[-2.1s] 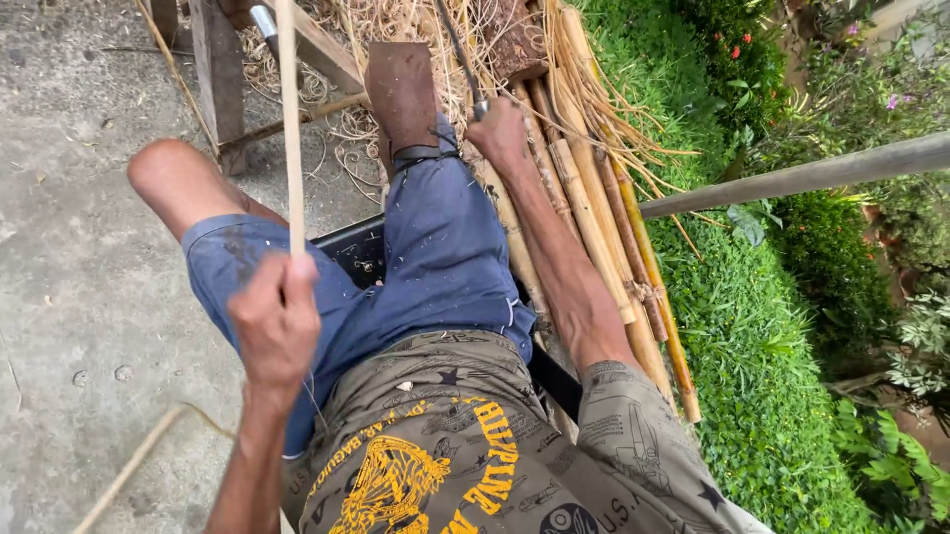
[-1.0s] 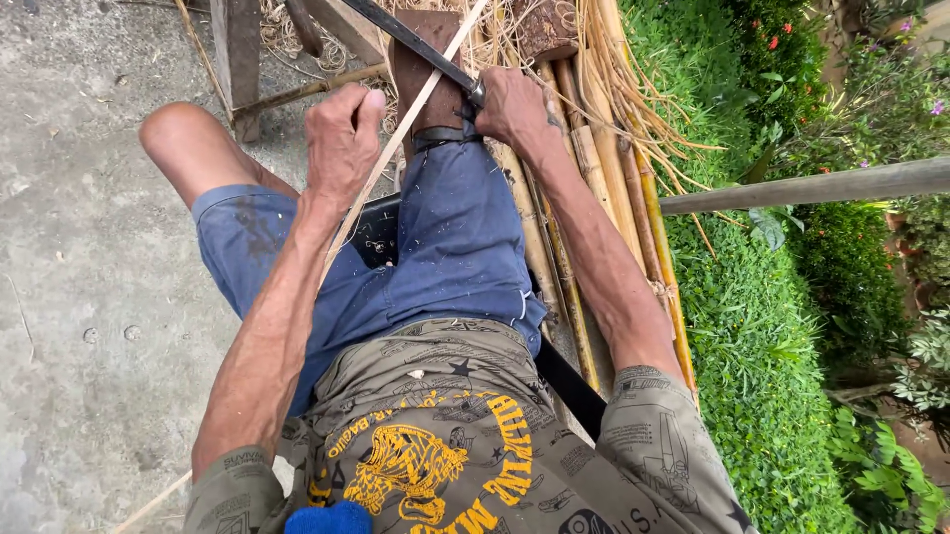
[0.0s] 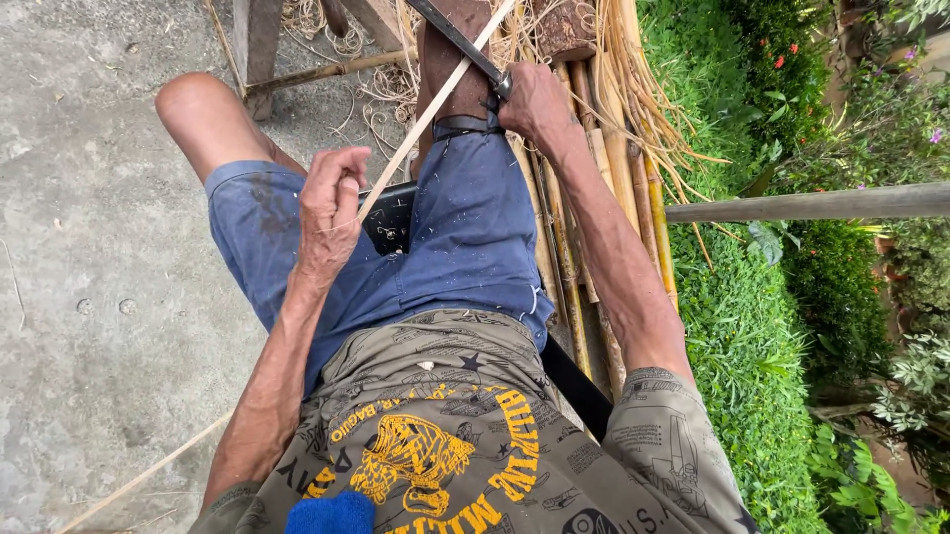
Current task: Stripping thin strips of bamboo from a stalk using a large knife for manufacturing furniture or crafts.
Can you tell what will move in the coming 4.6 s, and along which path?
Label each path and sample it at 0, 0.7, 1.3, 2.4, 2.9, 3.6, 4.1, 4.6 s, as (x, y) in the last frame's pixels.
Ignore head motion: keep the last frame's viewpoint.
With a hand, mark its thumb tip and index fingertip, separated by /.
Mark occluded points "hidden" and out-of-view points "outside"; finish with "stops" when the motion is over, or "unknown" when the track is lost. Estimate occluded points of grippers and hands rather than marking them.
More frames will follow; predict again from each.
large machete knife: (451, 33) (460, 40) (462, 40) outside (387, 33) (401, 73) (492, 23) (503, 10)
long thin bamboo strip: (377, 190) (357, 224) (393, 174) (309, 203) (478, 76) (351, 167) (363, 212) (407, 178)
left hand: (356, 174)/(369, 161) (301, 258)/(290, 268) (395, 197)/(391, 195) outside outside (205, 262)/(204, 275) (306, 309)/(321, 314) (394, 209)/(403, 221)
right hand: (514, 101)/(519, 96) (518, 105)/(526, 91) (524, 106)/(523, 95) (521, 102)/(526, 90) (464, 138)/(471, 109) (466, 132)/(461, 110) (510, 93)/(527, 88) (507, 56)/(522, 2)

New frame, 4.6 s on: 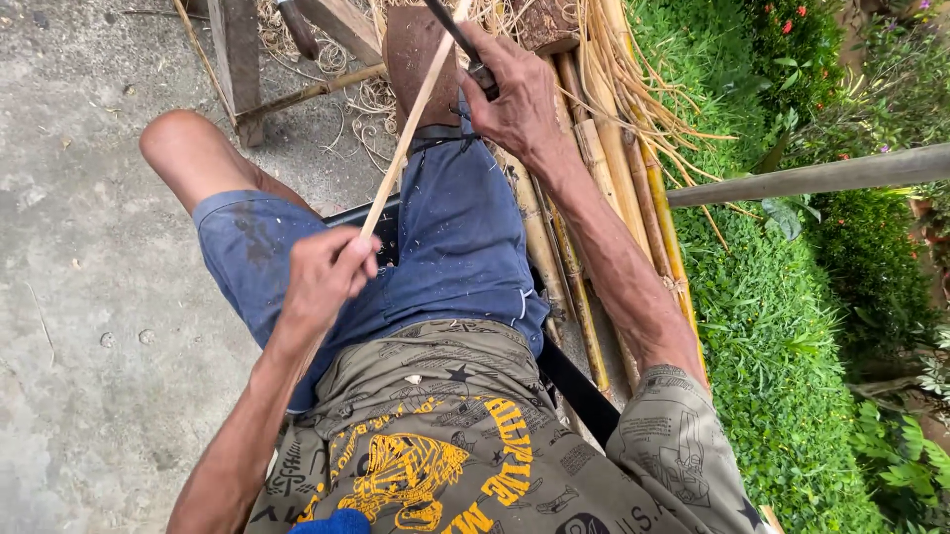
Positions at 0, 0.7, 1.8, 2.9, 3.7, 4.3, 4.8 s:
large machete knife: (453, 30) (380, 76) (368, 75) (366, 80) (370, 76) (366, 75) (379, 67)
long thin bamboo strip: (377, 208) (397, 131) (415, 117) (397, 152) (405, 146) (401, 165) (401, 210)
left hand: (367, 241)/(379, 251) (395, 129)/(401, 142) (415, 119)/(418, 145) (388, 178)/(393, 203) (401, 158)/(405, 186) (398, 184)/(403, 204) (394, 236)/(397, 252)
right hand: (463, 74)/(470, 20) (478, 100)/(481, 81) (464, 107)/(468, 93) (459, 90)/(465, 87) (476, 103)/(478, 87) (459, 105)/(466, 92) (460, 98)/(467, 86)

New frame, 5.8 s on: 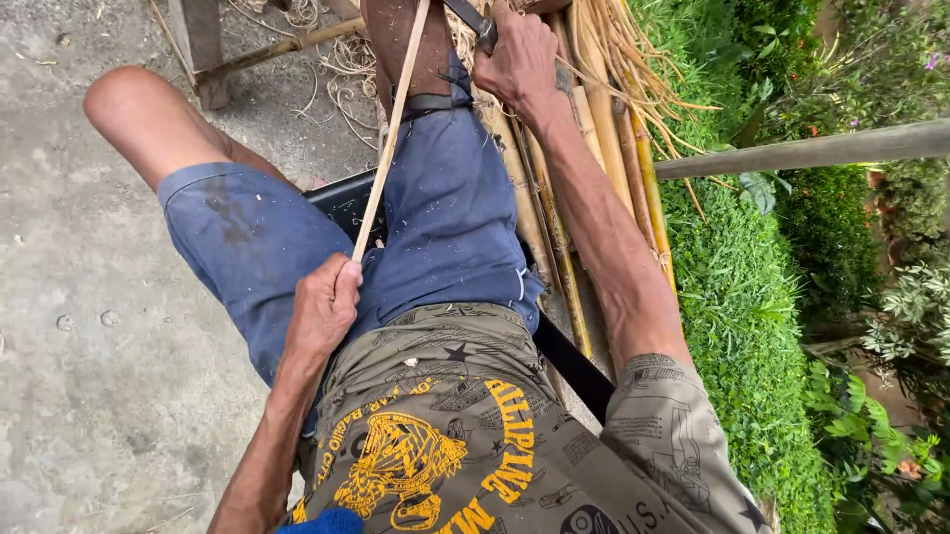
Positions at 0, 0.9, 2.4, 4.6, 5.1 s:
large machete knife: (466, 12) (375, 14) (358, 24) hidden (483, 17)
long thin bamboo strip: (368, 220) (409, 100) (379, 214) (292, 217) (377, 181)
left hand: (354, 263)/(355, 283) (407, 110)/(397, 131) (367, 248)/(371, 261) (276, 378)/(268, 390) (419, 62)/(411, 88)
right hand: (493, 49)/(501, 26) (478, 60)/(480, 35) (450, 76)/(456, 53) outside (519, 71)/(526, 76)

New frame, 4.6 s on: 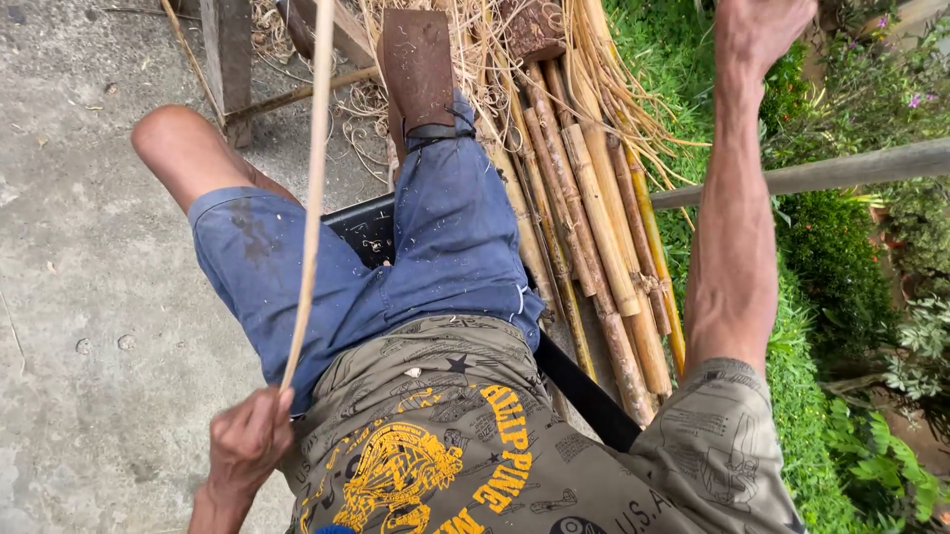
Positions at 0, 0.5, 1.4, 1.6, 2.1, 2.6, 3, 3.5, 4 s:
large machete knife: hidden (490, 61) (436, 59) (403, 66) (379, 98) (371, 91) (440, 30) (532, 23) (403, 50)
long thin bamboo strip: (310, 237) (390, 205) (382, 229) (405, 226) (404, 236) (401, 252) (437, 224) (396, 193) (424, 216)
left hand: (286, 390)/(278, 402) (431, 98)/(424, 121) (392, 186)/(395, 200) (418, 137)/(421, 162) (423, 136)/(428, 160) (415, 164)/(420, 181) (431, 238)/(431, 251) (395, 178)/(405, 190) (434, 125)/(439, 145)
right hand: outside/(727, 4) (523, 108)/(529, 112) (491, 102)/(494, 102) (488, 111)/(485, 95) (469, 109)/(467, 91) (461, 116)/(464, 96) (480, 91)/(499, 85) (517, 17)/(524, 26) (495, 88)/(496, 70)

